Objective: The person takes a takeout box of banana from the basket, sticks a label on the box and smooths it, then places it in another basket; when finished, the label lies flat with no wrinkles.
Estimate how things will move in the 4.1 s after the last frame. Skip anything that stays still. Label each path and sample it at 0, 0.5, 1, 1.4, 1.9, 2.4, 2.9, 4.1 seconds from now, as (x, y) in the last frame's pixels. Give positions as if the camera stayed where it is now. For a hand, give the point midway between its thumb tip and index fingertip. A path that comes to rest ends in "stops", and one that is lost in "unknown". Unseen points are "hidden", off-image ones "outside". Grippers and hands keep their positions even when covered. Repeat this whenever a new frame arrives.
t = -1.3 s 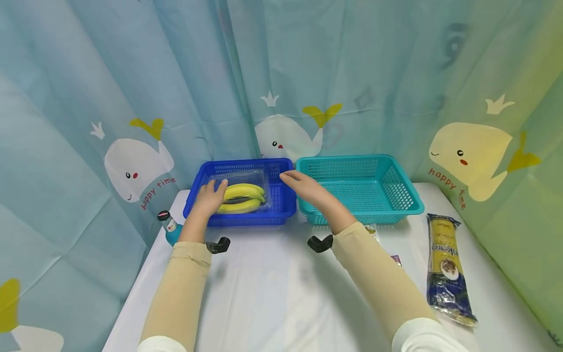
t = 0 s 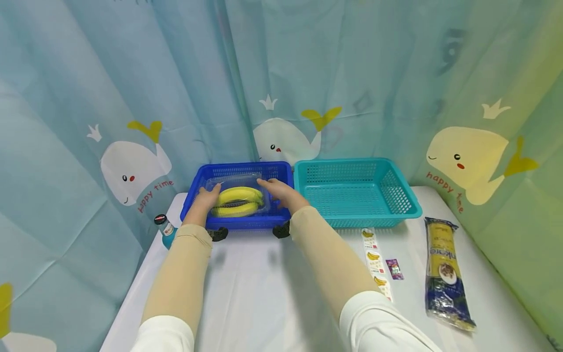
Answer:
clear plastic box of bananas: (238, 197) (239, 197) (240, 197) (242, 191) (246, 183) (253, 187) (265, 195) (294, 250)
right hand: (275, 181) (272, 182) (272, 183) (275, 177) (283, 168) (293, 168) (311, 174) (342, 220)

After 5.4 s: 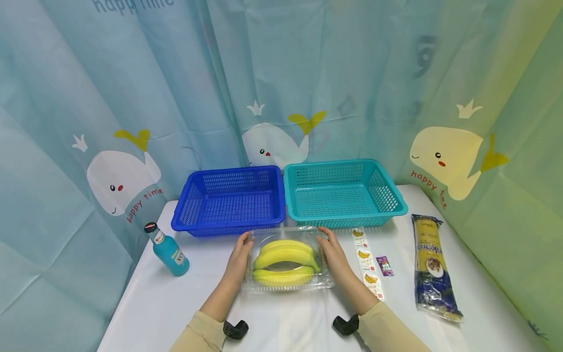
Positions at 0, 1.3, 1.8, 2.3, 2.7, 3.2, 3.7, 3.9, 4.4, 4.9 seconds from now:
banana sticker label: (366, 260) (366, 260) (366, 260) (366, 260) (366, 260) (366, 260) (366, 260) (355, 262) stops
white sticker backing strip: (366, 261) (366, 261) (366, 261) (366, 261) (360, 263) (355, 264) stops
left hand: (261, 236) (272, 241) (334, 272) (372, 311) (383, 317) (381, 316) (378, 313) stops
right hand: (329, 231) (335, 230) (350, 232) (365, 239) (365, 247) (360, 249) (362, 249) (362, 259) (365, 268) (365, 268)

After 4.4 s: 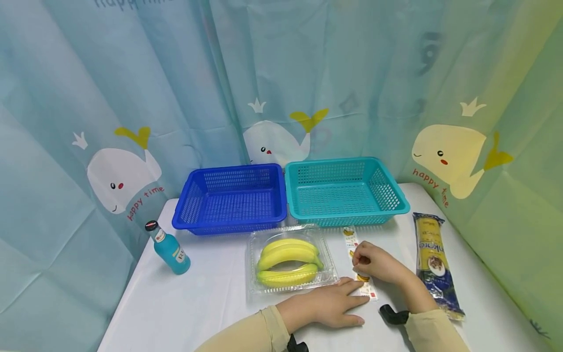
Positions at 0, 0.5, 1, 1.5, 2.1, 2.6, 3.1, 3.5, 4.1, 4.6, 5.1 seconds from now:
banana sticker label: (356, 257) (356, 257) (356, 257) (356, 257) (357, 257) (361, 253) (364, 245) stops
right hand: (366, 266) (366, 267) (366, 264) (366, 264) (368, 260) (376, 246) (382, 238) (383, 237) (377, 238) stops

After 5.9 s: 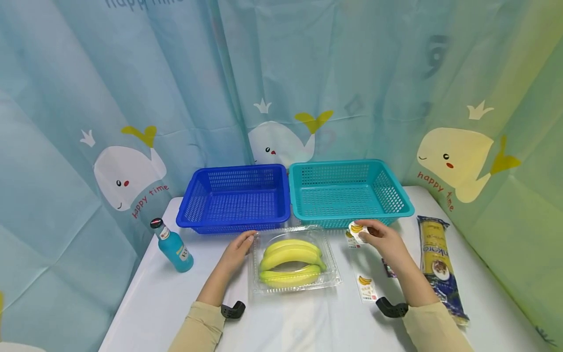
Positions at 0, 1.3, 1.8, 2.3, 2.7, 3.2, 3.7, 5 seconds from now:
banana sticker label: (359, 232) (299, 235) (291, 244) stops
right hand: (368, 227) (311, 233) (302, 243) (300, 247) (297, 248) (295, 248) (299, 247) (308, 243)

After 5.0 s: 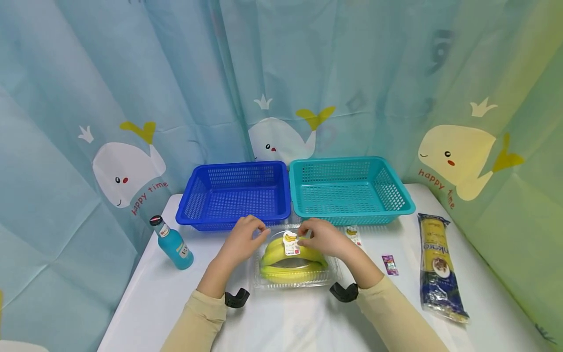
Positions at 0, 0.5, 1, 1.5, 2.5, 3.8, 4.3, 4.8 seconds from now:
left hand: (279, 234) (290, 248) (291, 250) (291, 247) (289, 241) (292, 234) (288, 234) (280, 225)
right hand: (308, 241) (311, 248) (310, 248) (311, 245) (309, 240) (307, 234) (308, 233) (318, 227)

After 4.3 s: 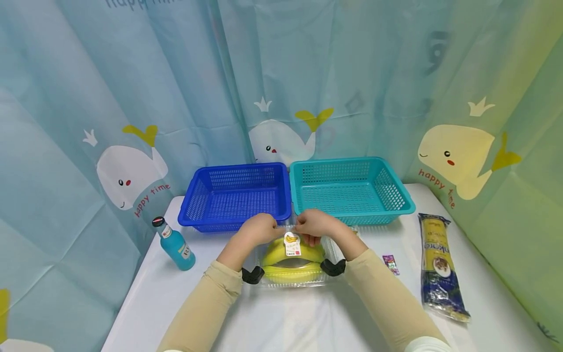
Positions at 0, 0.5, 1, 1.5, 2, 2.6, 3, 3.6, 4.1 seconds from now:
clear plastic box of bananas: (294, 258) (294, 258) (294, 258) (294, 258) (296, 256) (295, 256) (298, 255) (303, 245) (311, 223)
banana sticker label: (292, 244) (292, 244) (292, 244) (292, 244) (292, 244) (293, 244) (294, 243) (299, 233) (309, 208)
left hand: (289, 234) (280, 226) (265, 229) (264, 232) (266, 234) (267, 233) (267, 233) (269, 225) (276, 203)
right hand: (309, 233) (319, 227) (341, 225) (344, 227) (342, 229) (339, 231) (342, 229) (353, 219) (365, 201)

